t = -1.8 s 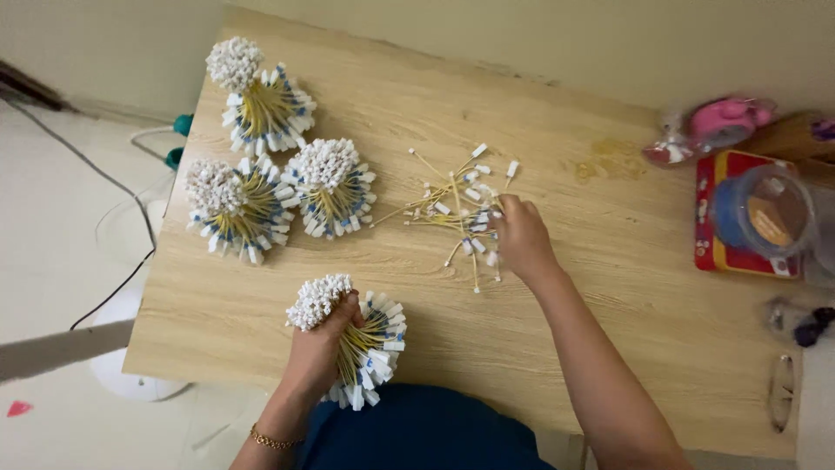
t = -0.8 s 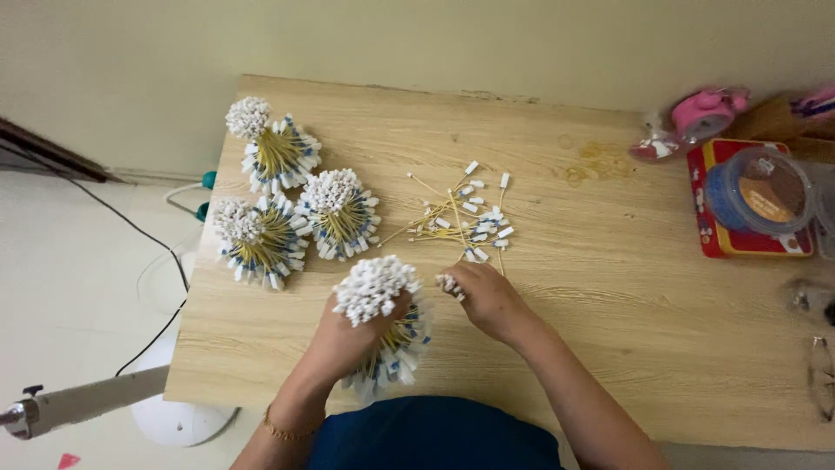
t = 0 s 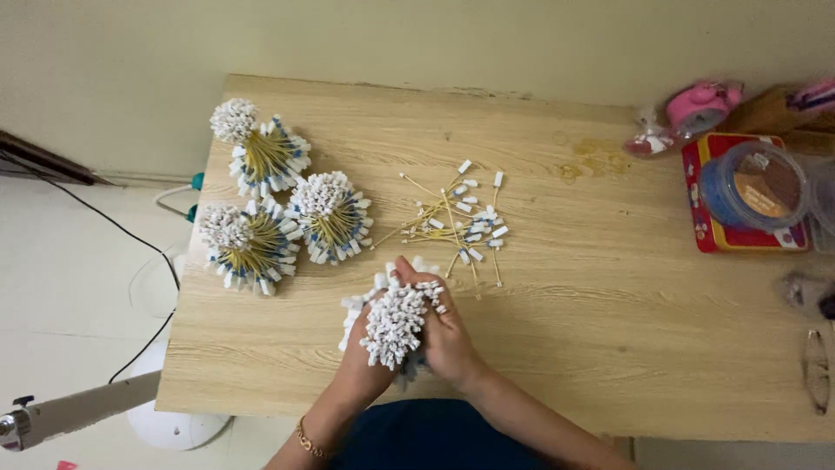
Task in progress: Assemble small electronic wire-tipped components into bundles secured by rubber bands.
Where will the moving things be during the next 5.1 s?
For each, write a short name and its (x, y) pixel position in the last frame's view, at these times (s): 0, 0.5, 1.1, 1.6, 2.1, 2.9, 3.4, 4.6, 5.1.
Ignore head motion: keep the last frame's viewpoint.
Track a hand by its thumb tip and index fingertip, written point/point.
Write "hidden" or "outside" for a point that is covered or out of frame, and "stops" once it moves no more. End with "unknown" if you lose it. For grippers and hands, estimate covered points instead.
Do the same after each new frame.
large bundle of yellow wires with white connectors: (394, 326) (372, 328) (362, 325) (355, 325) (363, 330) (370, 341) (367, 344) (409, 327) (415, 323)
left hand: (408, 320)/(398, 285) (371, 304)/(381, 312) (368, 305)/(372, 305) (364, 308)/(368, 309) (368, 308)/(373, 305) (379, 320)/(385, 320) (374, 326)/(380, 320) (408, 336)/(418, 305) (440, 318)/(443, 300)
right hand: (420, 293)/(410, 281) (445, 242)/(443, 235) (484, 226)/(479, 227) (506, 218)/(500, 224) (540, 260)/(547, 256) (475, 271)/(481, 255) (490, 234)/(485, 243) (453, 284)/(446, 277) (429, 301)/(426, 273)

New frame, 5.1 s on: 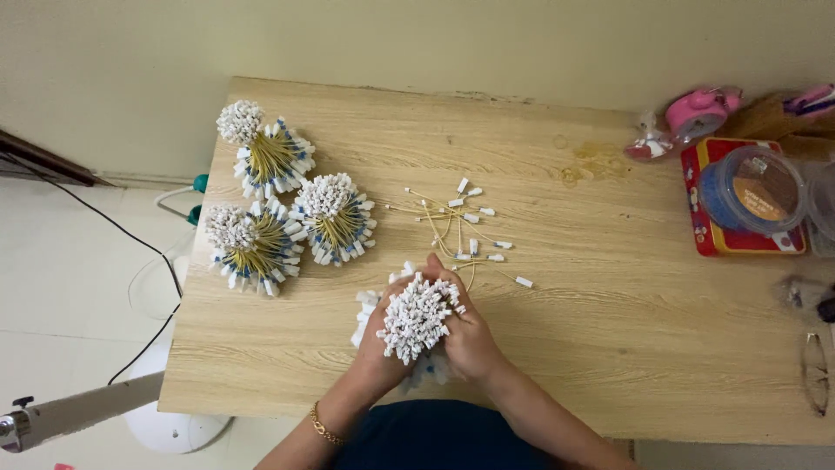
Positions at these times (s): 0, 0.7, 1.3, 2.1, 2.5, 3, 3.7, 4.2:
large bundle of yellow wires with white connectors: (415, 322) (397, 340) (360, 331) (364, 326) (370, 315) (354, 341) (352, 341) (360, 337)
left hand: (440, 317)/(443, 299) (405, 325)/(405, 317) (363, 310)/(363, 298) (365, 309)/(368, 299) (372, 291)/(374, 277) (358, 318)/(357, 304) (353, 321)/(356, 316) (369, 318)/(373, 318)
right hand: (429, 300)/(425, 273) (440, 278)/(437, 251) (474, 251)/(468, 247) (485, 225)/(482, 239) (479, 250)/(465, 242) (423, 236)/(424, 243) (402, 234)/(406, 237) (432, 243)/(428, 243)

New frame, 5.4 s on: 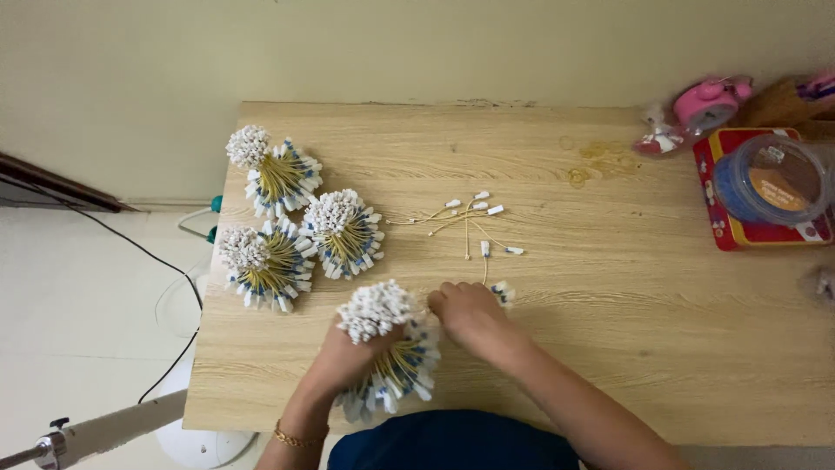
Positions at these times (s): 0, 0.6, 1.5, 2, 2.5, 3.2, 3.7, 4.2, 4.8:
large bundle of yellow wires with white connectors: (386, 339) (382, 348) (387, 333) (380, 345) (342, 347) (342, 344) (347, 352) (347, 348) (342, 342)
small bunch of loose yellow wires with white tips: (468, 225) (468, 225) (468, 225) (468, 225) (467, 230) (461, 269) (465, 272) (468, 224) (440, 205)
left hand: (399, 328)/(401, 309) (393, 331)/(395, 314) (397, 334)/(399, 314) (395, 337)/(389, 307) (333, 322)/(337, 336) (332, 316)/(336, 313) (337, 325)/(341, 325) (338, 324)/(344, 335) (334, 319)/(344, 327)
right hand: (444, 303)/(447, 315) (423, 319)/(412, 312) (403, 295)/(393, 294) (396, 323)/(374, 295) (476, 233)/(486, 229) (468, 308)/(461, 301) (458, 295)/(452, 284) (467, 226)/(474, 246) (434, 205)/(444, 204)

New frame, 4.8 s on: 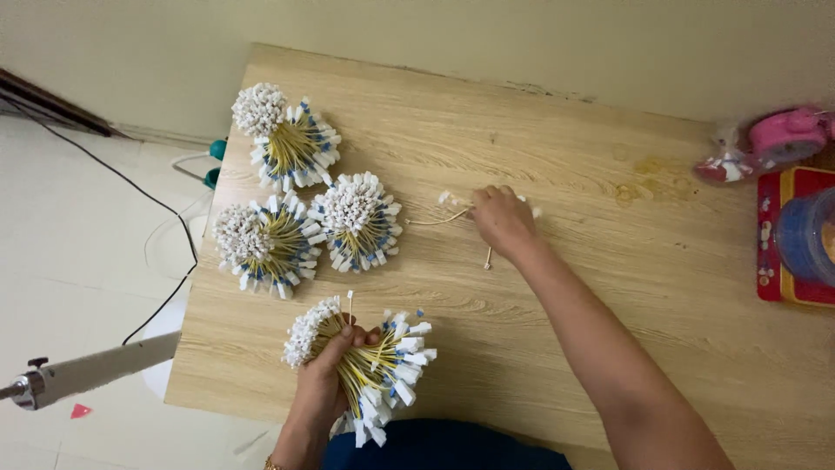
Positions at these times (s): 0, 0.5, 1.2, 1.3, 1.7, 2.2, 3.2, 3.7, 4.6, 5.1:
large bundle of yellow wires with white connectors: (355, 358) (358, 359) (370, 373) (373, 373) (415, 373) (422, 372) (457, 377) (453, 348) (415, 296) (348, 344)
small bunch of loose yellow wires with white tips: (476, 211) (476, 211) (509, 261) (518, 274) (502, 307) hidden hidden hidden hidden hidden
thin yellow rubber band: hidden hidden hidden hidden hidden hidden hidden hidden (620, 171) (529, 239)
left hand: (349, 330)/(359, 342) (349, 331)/(355, 324) (368, 346)/(373, 356) (374, 349)/(377, 331) (424, 363)/(436, 339) (446, 351)/(445, 331) (430, 374)/(437, 358) (464, 384)/(472, 370) (402, 265)/(424, 285) (299, 291)/(319, 288)
right hand: (470, 211)/(480, 210) (449, 223)/(449, 222) (507, 258)/(502, 241) (511, 268)/(501, 248) (492, 292)/(478, 299) (449, 344)/(455, 346) (452, 425)/(421, 383) (536, 416)/(467, 278) (628, 158)/(627, 174) (536, 240)/(516, 222)

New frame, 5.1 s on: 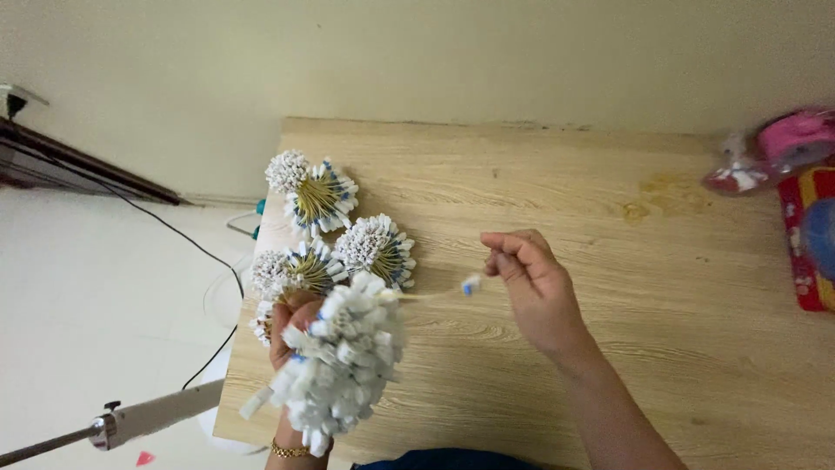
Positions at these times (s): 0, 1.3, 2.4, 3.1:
large bundle of yellow wires with white connectors: (337, 359) (392, 412) (434, 391) (404, 394)
thin yellow rubber band: (496, 255) (427, 388) (463, 389) (451, 400)
left hand: (293, 310)/(312, 306) (407, 399)/(411, 370) (450, 399)/(445, 395) (446, 375)/(435, 389)
right hand: (502, 255)/(484, 240) (426, 407)/(415, 381) (480, 391)/(477, 401) (436, 413)/(421, 356)

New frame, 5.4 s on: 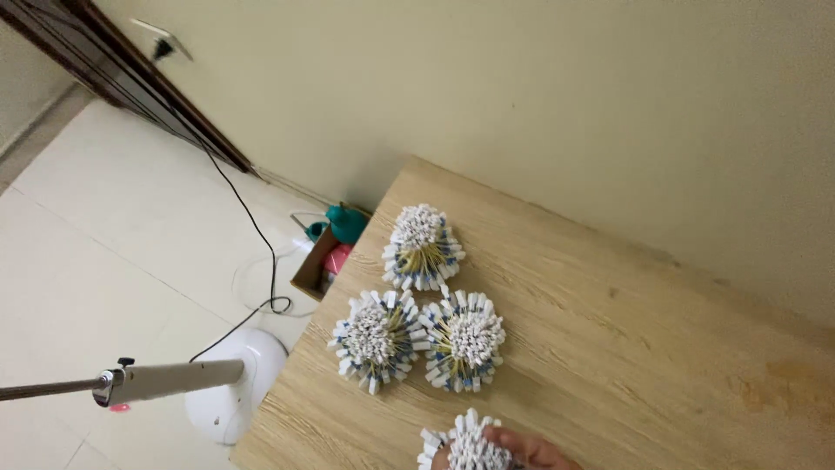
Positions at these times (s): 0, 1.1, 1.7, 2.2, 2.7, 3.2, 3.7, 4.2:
right hand: (503, 447)/(480, 441) outside outside outside outside outside outside outside

